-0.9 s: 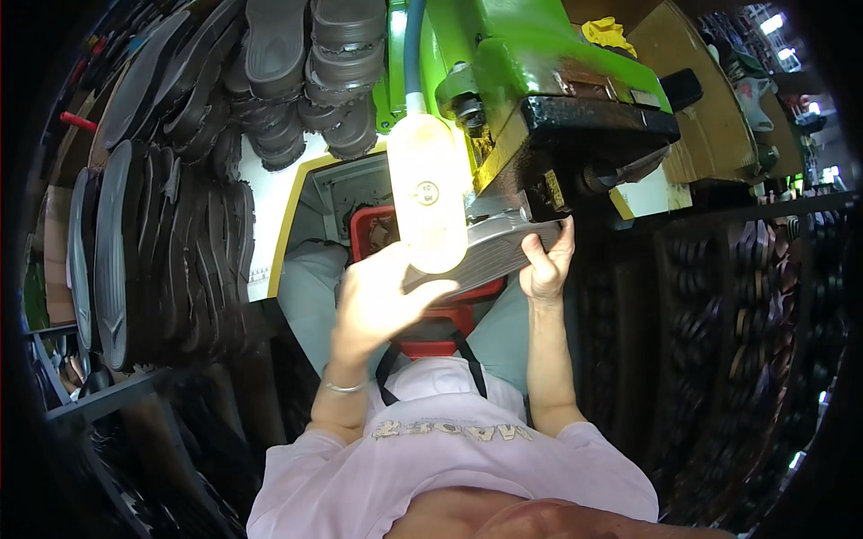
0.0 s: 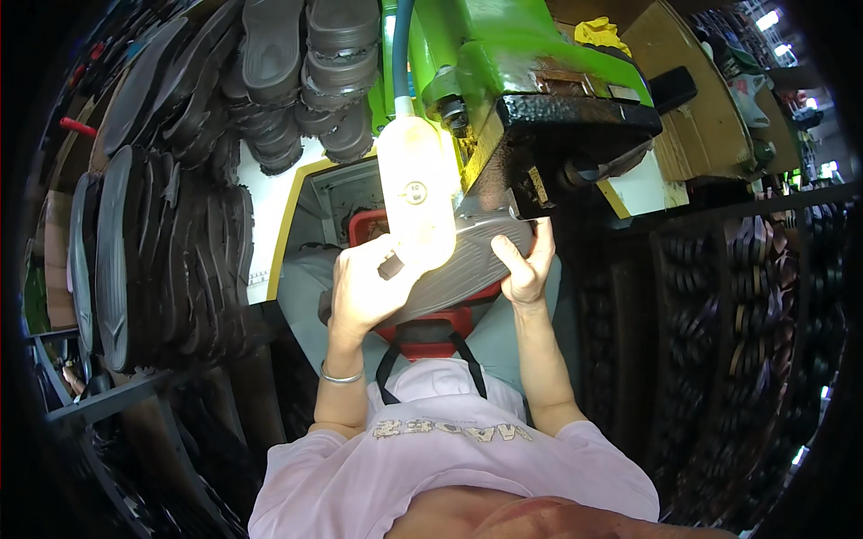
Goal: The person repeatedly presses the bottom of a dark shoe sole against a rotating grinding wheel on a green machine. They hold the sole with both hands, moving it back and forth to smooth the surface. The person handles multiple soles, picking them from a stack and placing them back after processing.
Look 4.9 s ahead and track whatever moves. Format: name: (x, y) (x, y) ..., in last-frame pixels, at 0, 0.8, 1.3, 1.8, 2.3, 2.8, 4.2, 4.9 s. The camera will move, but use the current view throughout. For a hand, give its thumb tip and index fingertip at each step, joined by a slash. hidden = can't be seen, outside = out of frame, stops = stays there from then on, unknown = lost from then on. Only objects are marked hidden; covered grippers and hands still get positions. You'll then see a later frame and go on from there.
dark gray shoe sole: (442, 272) (433, 275) (465, 284) (509, 270) (511, 256) (531, 247) (517, 240) (511, 244)
left hand: (425, 259)/(415, 243) (437, 256)/(425, 239) (466, 242)/(457, 229) (453, 263)/(444, 237) (448, 259)/(439, 236) (462, 246)/(452, 232) (463, 248)/(444, 227) (470, 250)/(450, 231)
right hand: (495, 239)/(513, 212) (479, 237)/(496, 208) (462, 301)/(473, 263) (576, 299)/(589, 280) (599, 243)/(605, 220) (621, 208)/(618, 196) (598, 224)/(607, 192) (591, 212)/(592, 183)

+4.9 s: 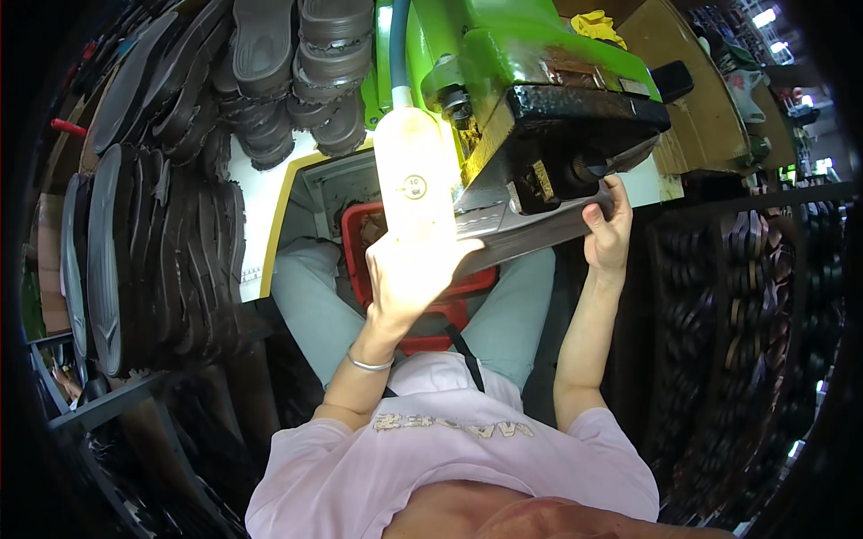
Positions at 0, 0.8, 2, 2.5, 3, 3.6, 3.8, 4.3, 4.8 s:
dark gray shoe sole: (510, 237) (490, 240) (445, 268) (455, 264) (453, 281) (433, 254) (421, 259) (435, 265) (454, 258)
left hand: (468, 244)/(447, 225) (445, 249)/(430, 222) (436, 277)/(422, 248) (457, 255)/(448, 235) (442, 270)/(421, 251) (455, 244)/(427, 215) (429, 247)/(401, 221) (429, 268)/(407, 247) (477, 247)/(457, 223)
right hand: (590, 206)/(591, 177) (558, 204)/(562, 174) (468, 255)/(484, 216) (484, 241)/(500, 213) (456, 254)/(483, 219) (524, 237)/(531, 213) (506, 246)/(519, 217) (489, 250)/(504, 220) (498, 242)/(511, 212)

